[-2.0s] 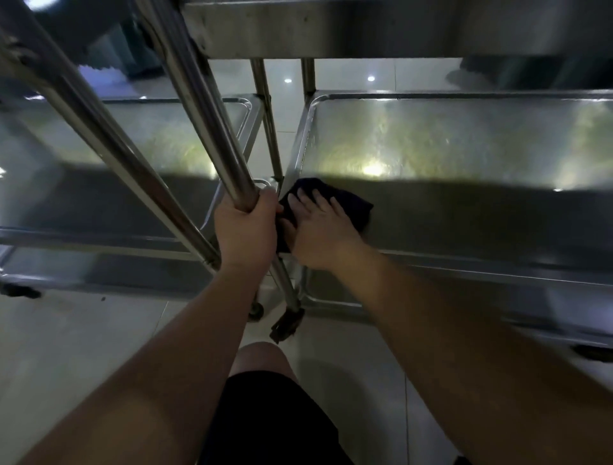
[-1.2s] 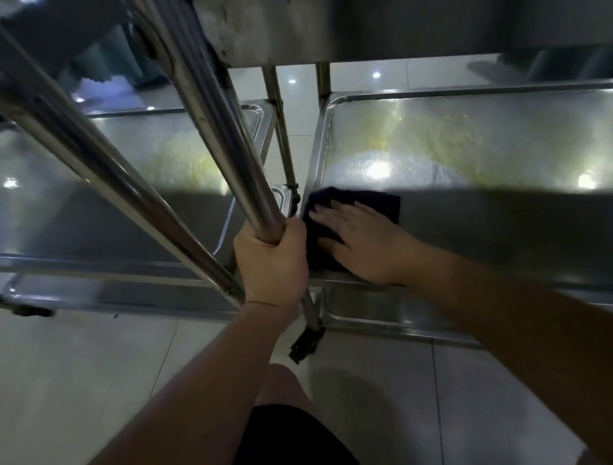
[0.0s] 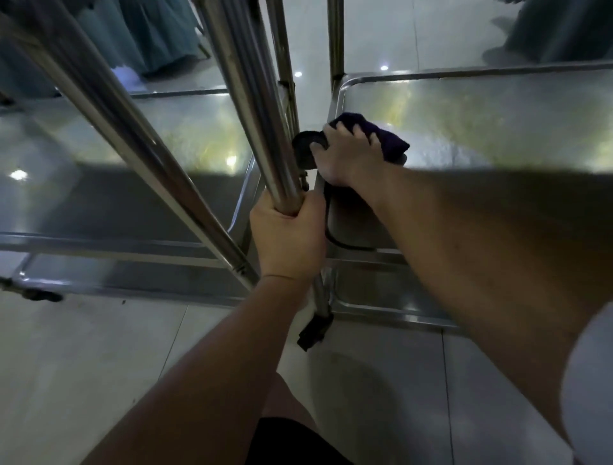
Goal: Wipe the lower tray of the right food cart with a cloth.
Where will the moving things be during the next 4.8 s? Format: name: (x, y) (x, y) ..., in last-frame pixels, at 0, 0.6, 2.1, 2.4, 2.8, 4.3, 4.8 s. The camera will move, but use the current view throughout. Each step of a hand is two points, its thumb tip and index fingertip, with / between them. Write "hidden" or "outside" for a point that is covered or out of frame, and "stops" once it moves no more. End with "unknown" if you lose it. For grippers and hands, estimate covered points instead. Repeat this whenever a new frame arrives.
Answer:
dark purple cloth: (354, 142) (378, 217) (528, 241) outside outside outside outside
left hand: (315, 195)/(304, 218) (311, 195)/(309, 209) (494, 243)/(457, 207) (492, 240)/(439, 203) (596, 257)/(534, 203) outside outside
right hand: (314, 143)/(323, 129) (333, 233)/(333, 201) (489, 272)/(469, 228) outside outside outside outside

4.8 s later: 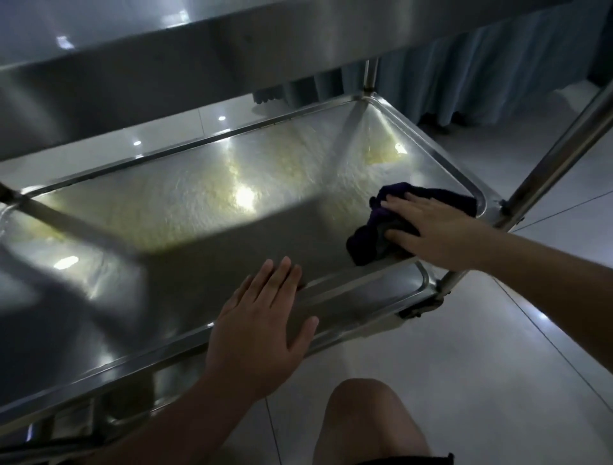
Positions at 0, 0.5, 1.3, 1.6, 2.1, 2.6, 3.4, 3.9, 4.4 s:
dark purple cloth: (407, 217) (304, 194) (230, 223) (334, 202) (191, 296) (303, 216) (191, 231) (230, 251) (116, 312)
left hand: (308, 314)/(290, 267) (307, 314)/(290, 267) (304, 336)/(287, 278) (185, 343)/(180, 296) (55, 332)/(48, 323) (56, 333)/(35, 313) (36, 335)/(10, 311) (21, 336)/(20, 319) (12, 338)/(44, 321)
right hand: (388, 233)/(381, 202) (280, 204)/(289, 182) (205, 235)/(218, 203) (306, 206)/(323, 185) (154, 321)/(170, 272) (268, 215)/(302, 196) (154, 238)/(187, 212) (201, 268)/(214, 237) (63, 349)/(79, 302)

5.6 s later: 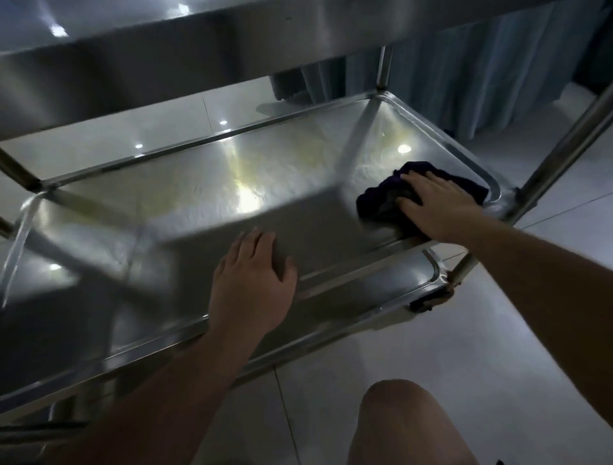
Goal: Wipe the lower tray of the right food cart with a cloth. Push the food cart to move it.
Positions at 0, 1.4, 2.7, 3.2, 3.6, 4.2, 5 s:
dark purple cloth: (418, 195) (333, 271) hidden hidden hidden hidden outside
left hand: (287, 260)/(269, 234) (263, 266)/(259, 239) unknown
right hand: (398, 196)/(402, 173) (320, 302)/(315, 269) unknown

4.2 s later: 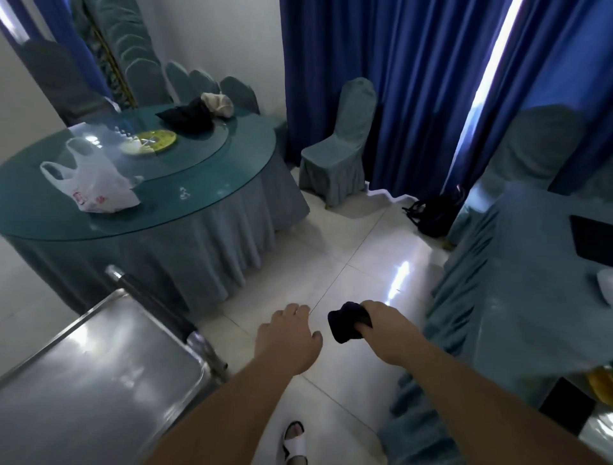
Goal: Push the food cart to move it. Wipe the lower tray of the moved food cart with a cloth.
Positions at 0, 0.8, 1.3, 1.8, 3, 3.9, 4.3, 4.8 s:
dark purple cloth: (349, 321) (258, 214) (185, 196) (75, 225) (64, 329) (50, 311) (40, 304) (86, 339)
left hand: (317, 326)/(307, 304) (219, 220)/(212, 217) (152, 215)/(135, 222) (59, 250)/(39, 265) (98, 304)/(103, 323) (52, 275)/(69, 281) (57, 272)/(74, 277) (97, 303)/(112, 304)
right hand: (359, 322)/(360, 319) (263, 211)/(264, 211) (191, 191)/(191, 192) (80, 217)/(78, 218) (52, 327)/(53, 331) (40, 312)/(46, 320) (32, 305)/(41, 312) (77, 340)/(86, 351)

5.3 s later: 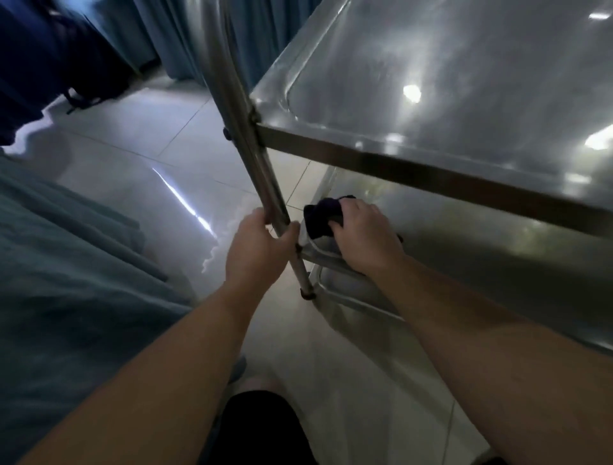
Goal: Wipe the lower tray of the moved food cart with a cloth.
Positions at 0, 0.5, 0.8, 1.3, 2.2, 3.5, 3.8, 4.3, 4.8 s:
dark purple cloth: (329, 217) (381, 234) (373, 191) (389, 166) (342, 180) (350, 253) (417, 278) (497, 311) (609, 349)
left hand: (299, 223)/(283, 217) (291, 209)/(291, 214) (291, 208)/(291, 218) (292, 212)/(291, 224) (293, 209)/(288, 225) (290, 209)/(290, 215) (291, 211)/(290, 212) (388, 297)/(382, 290) (512, 338)/(516, 322)
right hand: (332, 220)/(338, 207) (358, 244)/(360, 215) (350, 193)/(357, 176) (367, 168)/(383, 155) (319, 182)/(329, 159) (313, 264)/(323, 232) (384, 296)/(391, 262) (462, 325)/(469, 286) (566, 366)/(572, 327)

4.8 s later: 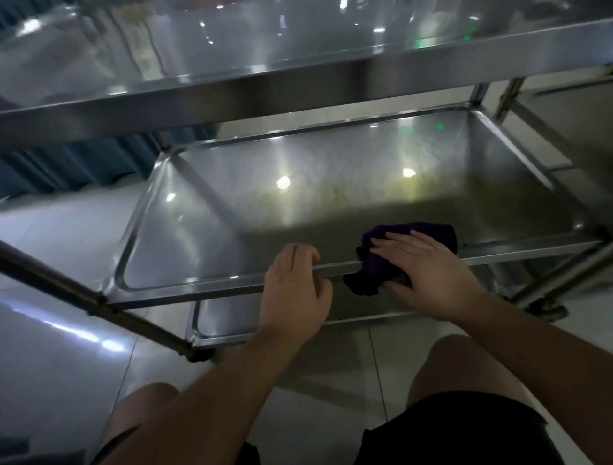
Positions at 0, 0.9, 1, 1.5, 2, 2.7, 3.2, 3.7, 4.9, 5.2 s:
dark purple cloth: (400, 252) (555, 237) (553, 239) (522, 182) (541, 192) (493, 155) (519, 183) (428, 203) (251, 234) (426, 189)
left hand: (318, 279)/(317, 264) (435, 282)/(422, 235) (434, 284)/(421, 236) (430, 289)/(415, 241) (423, 292)/(412, 243) (423, 292)/(412, 244) (423, 293)/(414, 245) (421, 297)/(417, 239) (201, 236)/(202, 236) (206, 235)/(203, 234)
right hand: (383, 284)/(373, 248) (537, 265)/(526, 225) (540, 258)/(528, 222) (497, 183)/(502, 169) (521, 191)/(530, 174) (473, 153)/(477, 149) (497, 190)/(492, 172) (412, 209)/(405, 187) (226, 245)/(226, 221) (404, 191)/(411, 179)

